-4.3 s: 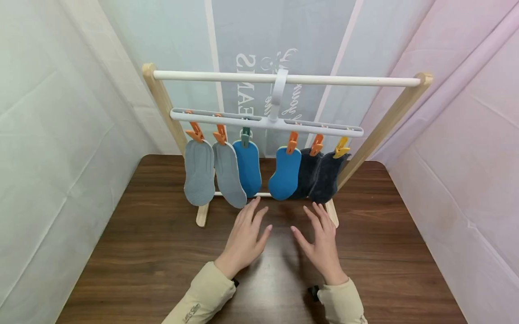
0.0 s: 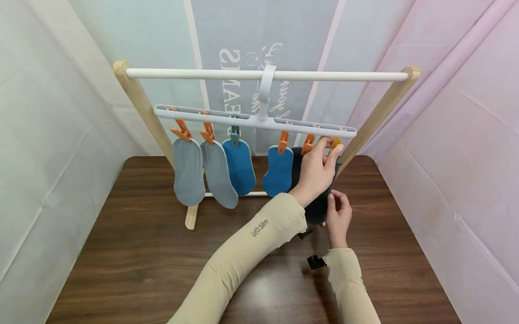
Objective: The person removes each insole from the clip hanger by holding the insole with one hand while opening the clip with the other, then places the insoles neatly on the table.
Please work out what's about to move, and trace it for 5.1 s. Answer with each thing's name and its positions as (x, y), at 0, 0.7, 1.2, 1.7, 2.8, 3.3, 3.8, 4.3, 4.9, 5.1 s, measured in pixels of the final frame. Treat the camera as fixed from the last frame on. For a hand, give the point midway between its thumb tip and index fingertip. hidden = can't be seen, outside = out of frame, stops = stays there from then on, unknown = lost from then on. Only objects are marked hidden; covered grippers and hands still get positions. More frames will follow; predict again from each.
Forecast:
dark gray insole: (319, 205) (319, 224) (312, 242) (307, 254) (304, 257) (303, 257) (305, 263) stops
left hand: (346, 142) (349, 146) (348, 154) (345, 162) (321, 175) (319, 173) (316, 168) (312, 169) stops
right hand: (336, 195) (337, 217) (329, 232) (324, 241) (314, 250) (314, 250) (314, 234) (318, 199) (312, 176) (310, 176)

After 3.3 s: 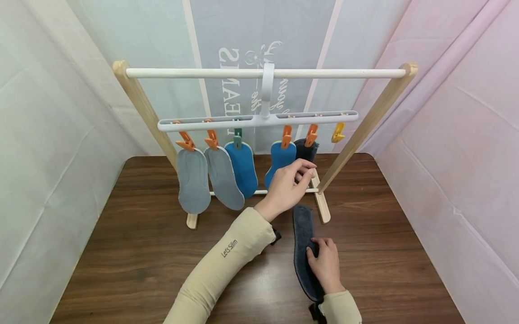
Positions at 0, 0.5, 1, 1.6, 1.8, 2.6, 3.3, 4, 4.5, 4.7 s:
dark gray insole: (306, 152) (306, 152) (306, 152) (306, 152) (306, 156) (308, 167) (306, 204) (309, 204) stops
left hand: (319, 170) (316, 166) (312, 166) (309, 165) (309, 165) (315, 148) (324, 135) (322, 135) stops
right hand: (315, 246) (315, 231) (318, 196) (312, 173) (310, 173) (315, 181) (314, 188) (317, 193) (320, 201) (321, 204)

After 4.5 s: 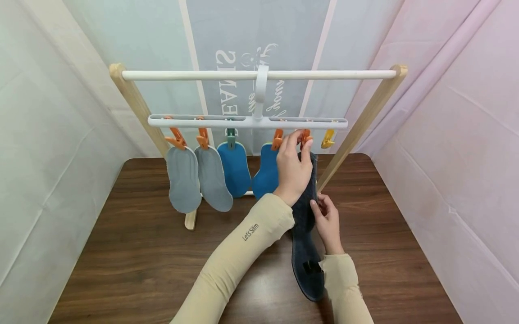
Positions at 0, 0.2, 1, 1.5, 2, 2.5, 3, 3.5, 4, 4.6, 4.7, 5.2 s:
dark gray insole: (306, 200) (306, 202) (314, 234) (309, 248) (306, 252) (306, 254) (305, 254) (305, 255) (300, 255) stops
blue insole: (267, 171) (267, 171) (267, 171) (267, 171) (267, 171) (267, 171) (267, 171) (267, 171) (267, 171) (267, 171) (267, 171) (279, 162)
left hand: (313, 134) (315, 133) (321, 132) (322, 132) (322, 137) (323, 150) (323, 166) (305, 175) (287, 174) (269, 173) stops
right hand: (317, 200) (317, 203) (327, 232) (324, 243) (319, 248) (319, 249) (319, 249) (317, 244) (313, 230) (305, 202) (304, 197) (294, 177)

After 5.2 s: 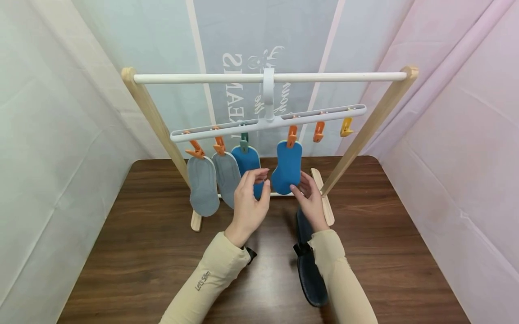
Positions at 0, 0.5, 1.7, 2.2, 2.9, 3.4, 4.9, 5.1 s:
blue insole: (287, 167) (287, 170) (291, 177) (288, 178) (285, 183) (286, 196) (289, 211) (289, 213)
left hand: (272, 176) (272, 174) (296, 134) (297, 132) (295, 131) (296, 132) (300, 138) (299, 144)
right hand: (300, 179) (299, 180) (297, 186) (296, 187) (295, 194) (297, 206) (302, 222) (302, 224)

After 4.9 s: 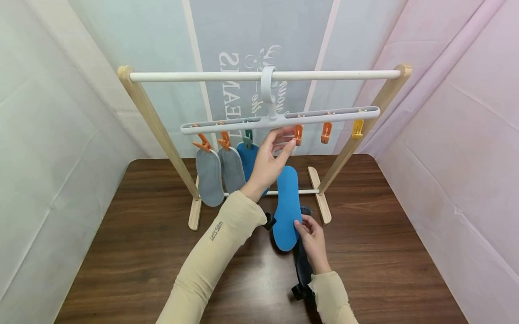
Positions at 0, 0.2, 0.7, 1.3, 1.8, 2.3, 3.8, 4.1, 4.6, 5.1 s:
blue insole: (287, 209) (287, 210) (286, 222) (282, 236) (278, 245) (276, 247) (270, 249) stops
left hand: (297, 136) (296, 142) (292, 158) (286, 168) (279, 170) (275, 170) (259, 162) (258, 161) (253, 160) (247, 153)
right hand: (300, 220) (301, 222) (299, 230) (295, 241) (293, 247) (290, 252) (279, 219) (274, 200) (266, 183) (265, 184)

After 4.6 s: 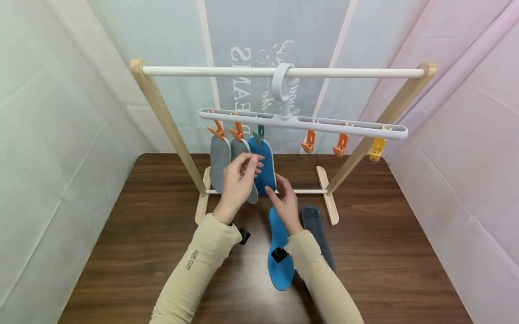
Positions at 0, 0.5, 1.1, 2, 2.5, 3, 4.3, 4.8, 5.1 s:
blue insole: (264, 168) (262, 169) (267, 177) (277, 184) (274, 186) (274, 186) (293, 207) (294, 224) (294, 227)
left hand: (264, 158) (258, 151) (257, 142) (266, 136) stops
right hand: (275, 182) (273, 183) (275, 187) (276, 193) (276, 194) (280, 195) (299, 215) (301, 227) (301, 229)

